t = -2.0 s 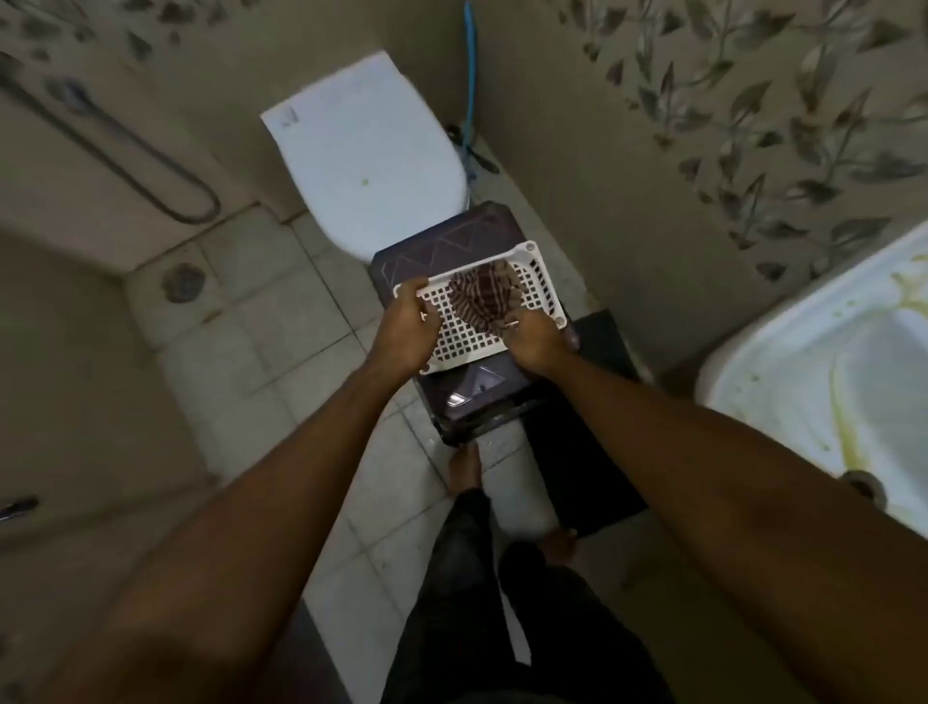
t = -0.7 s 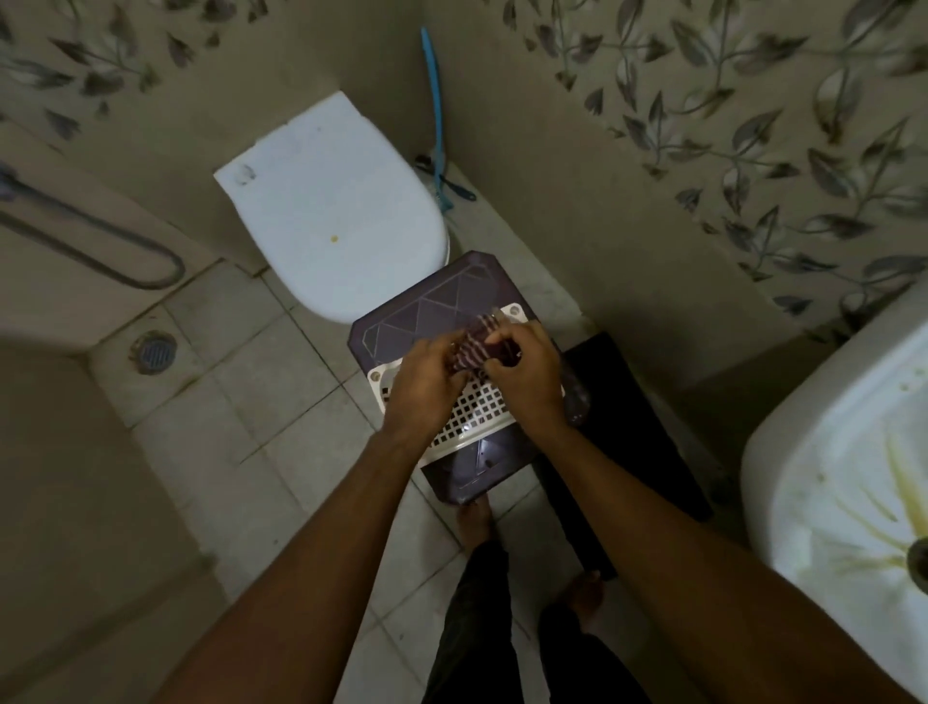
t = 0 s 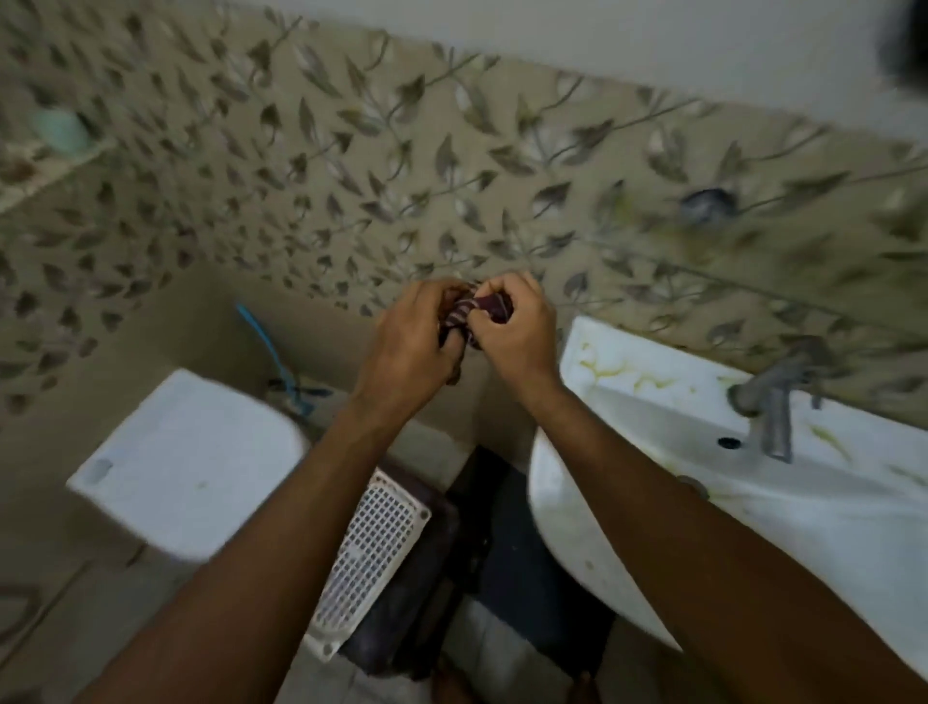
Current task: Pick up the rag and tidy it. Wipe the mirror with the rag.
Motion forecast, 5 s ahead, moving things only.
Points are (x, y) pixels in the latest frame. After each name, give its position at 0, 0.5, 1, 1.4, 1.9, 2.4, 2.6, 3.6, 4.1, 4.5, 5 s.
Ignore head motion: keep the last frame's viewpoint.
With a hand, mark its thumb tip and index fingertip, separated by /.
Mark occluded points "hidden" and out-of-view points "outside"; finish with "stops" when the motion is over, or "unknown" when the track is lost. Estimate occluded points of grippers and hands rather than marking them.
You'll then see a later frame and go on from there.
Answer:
maroon striped rag: (473, 312) outside outside outside outside outside outside outside outside outside outside
left hand: (456, 330)/(457, 291) outside unknown
right hand: (477, 313)/(484, 305) outside unknown

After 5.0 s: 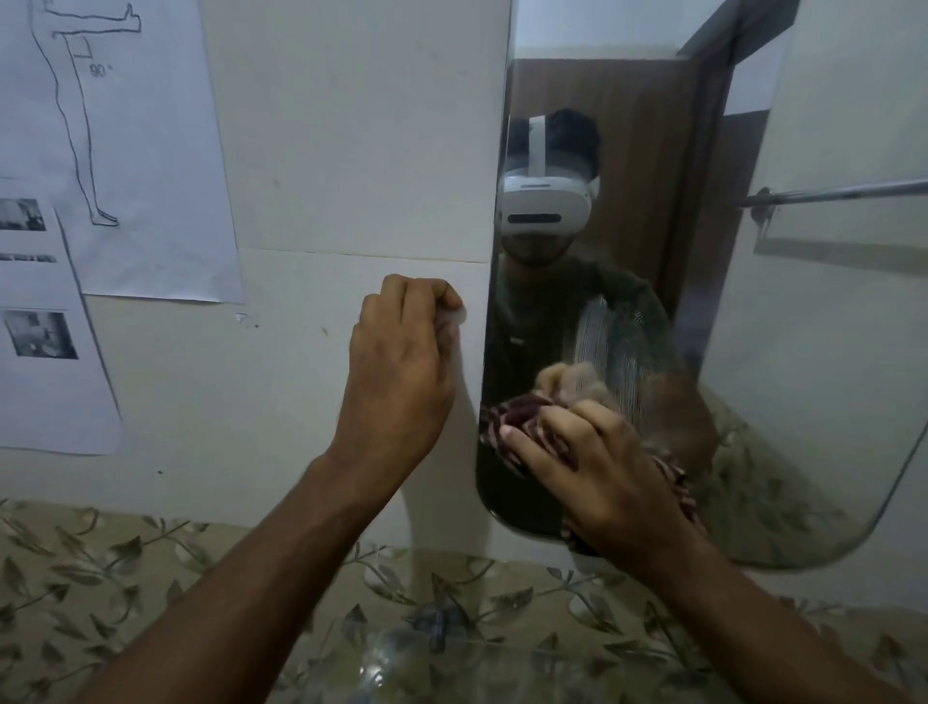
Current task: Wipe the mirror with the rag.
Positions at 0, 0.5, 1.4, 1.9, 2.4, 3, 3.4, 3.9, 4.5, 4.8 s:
maroon striped rag: (558, 447) (532, 442) (527, 380) (669, 445) (810, 473) (769, 501) (846, 467) (885, 303) outside outside
left hand: (439, 321)/(445, 304) (440, 328)/(451, 300) (462, 302)/(467, 279) (556, 396)/(561, 370) (701, 465)/(712, 433) (802, 491)/(809, 471) (798, 477)/(793, 455) (890, 310)/(865, 289) (910, 219)/(879, 198) (887, 194)/(872, 173)
right hand: (539, 454)/(523, 410) (504, 450)/(487, 413) (514, 379)/(504, 337) (668, 428)/(685, 401) (842, 454)/(865, 435) (787, 480)/(779, 469) (872, 465)/(897, 441) (927, 265)/outside outside outside

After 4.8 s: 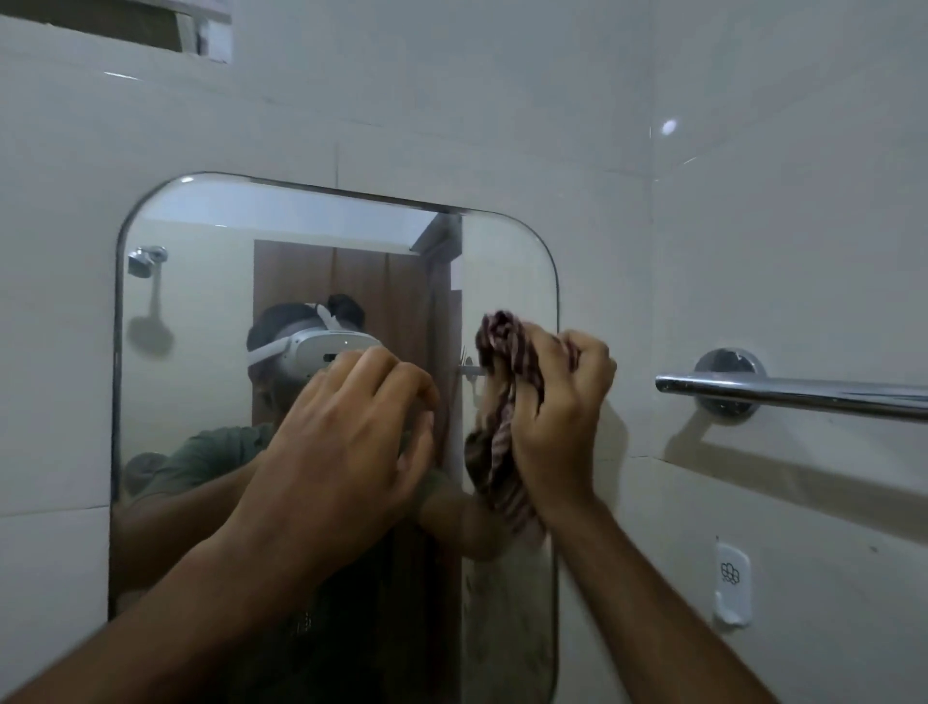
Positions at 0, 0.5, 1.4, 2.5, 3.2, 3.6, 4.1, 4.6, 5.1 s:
maroon striped rag: (508, 404) (458, 421) (407, 331) (253, 290) (191, 346) (161, 465) (269, 357) (319, 529) (206, 686)
left hand: (433, 425)/(433, 404) (392, 394)/(391, 374) (301, 373)/(299, 360) (110, 320)/(102, 314) (29, 325)/(42, 303) outside/(7, 320) (29, 393)/(44, 374) (51, 410)/(59, 394) (71, 414)/(83, 404)
right hand: (531, 357)/(533, 324) (476, 389)/(473, 340) (426, 282)/(416, 234) (242, 229)/(234, 177) (180, 334)/(138, 279) (129, 448)/(97, 412) (232, 305)/(242, 261) (275, 542)/(286, 500) outside/(103, 677)

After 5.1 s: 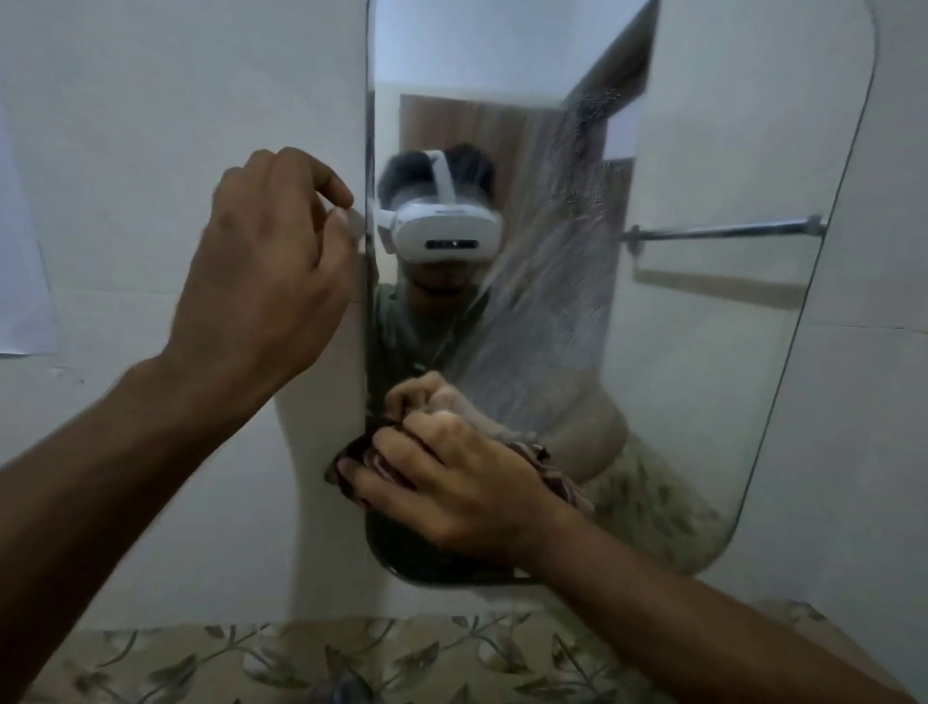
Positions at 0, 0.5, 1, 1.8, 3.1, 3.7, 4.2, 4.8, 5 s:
maroon striped rag: (442, 464) (472, 564) (570, 474) (710, 423) (744, 316) (771, 199) (772, 153) (669, 93) (509, 74)
left hand: (336, 200)/(336, 196) (332, 218)/(328, 213) (552, 369)/(539, 349) (668, 384)/(654, 362) (804, 203)/(761, 200) (764, 160)/(730, 125) (702, 135)/(689, 94) (573, 66)/(547, 37) (453, 35)/(432, 11)
right hand: (385, 468)/(363, 442) (416, 609)/(390, 594) (530, 467)/(528, 429) (728, 410)/(740, 384) (761, 270)/(808, 221) (835, 132)/(843, 85) (858, 75)/(853, 22) outside outside

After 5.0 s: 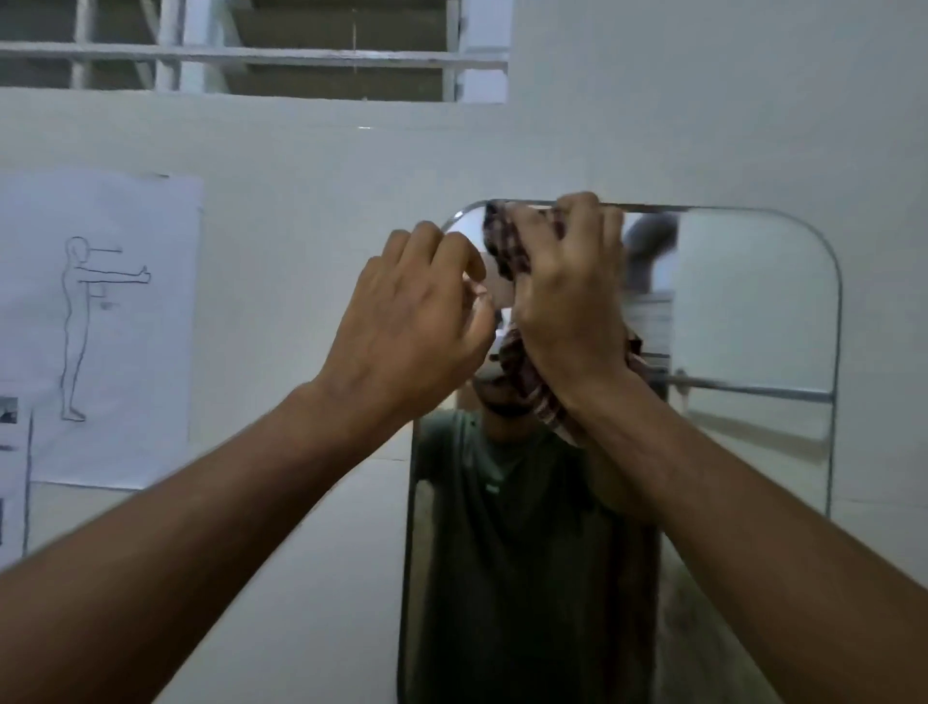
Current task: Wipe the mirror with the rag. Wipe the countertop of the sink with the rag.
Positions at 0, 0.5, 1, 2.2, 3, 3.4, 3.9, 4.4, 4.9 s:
maroon striped rag: (529, 298) (486, 336) (477, 354) outside outside outside outside outside outside
left hand: (483, 289)/(470, 272) (390, 318)/(385, 291) (360, 356)/(361, 324) (458, 519)/(454, 496) (665, 669)/(655, 622) (631, 689)/(631, 643) outside outside outside
right hand: (531, 247)/(526, 206) (469, 294)/(457, 260) (466, 323)/(448, 281) outside (791, 696)/(809, 679) (806, 693)/(820, 678) outside/(785, 684) outside outside

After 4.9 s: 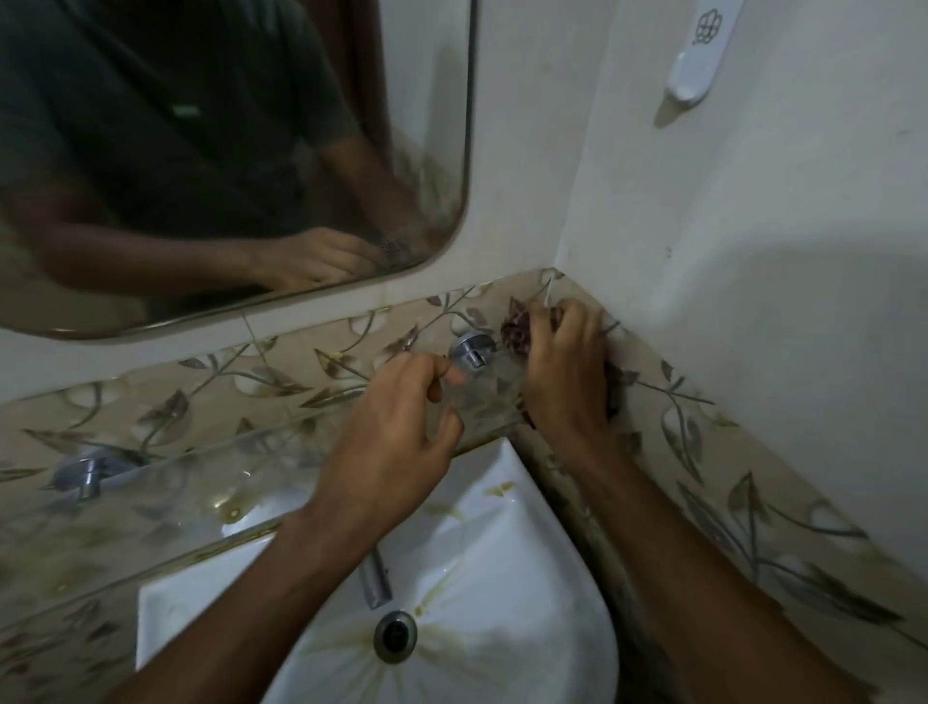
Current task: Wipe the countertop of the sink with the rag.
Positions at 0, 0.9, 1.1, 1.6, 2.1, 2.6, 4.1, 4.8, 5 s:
maroon striped rag: (544, 348) (531, 361) (463, 380) (430, 412) (336, 416) (304, 432) (477, 389) (521, 365) (519, 363)
left hand: (448, 409)/(459, 384) (449, 411)/(459, 388) (448, 401)/(457, 387) (401, 412)/(411, 390) (297, 426)/(308, 413) (220, 478)/(254, 444) (385, 418)/(396, 401) (434, 406)/(445, 389) (444, 406)/(450, 385)
right hand: (544, 341)/(546, 306) (518, 376)/(529, 337) (433, 430)/(451, 372) (440, 408)/(440, 366) (346, 449)/(346, 385) (318, 463)/(316, 397) (496, 412)/(505, 363) (532, 375)/(536, 361) (536, 376)/(538, 359)

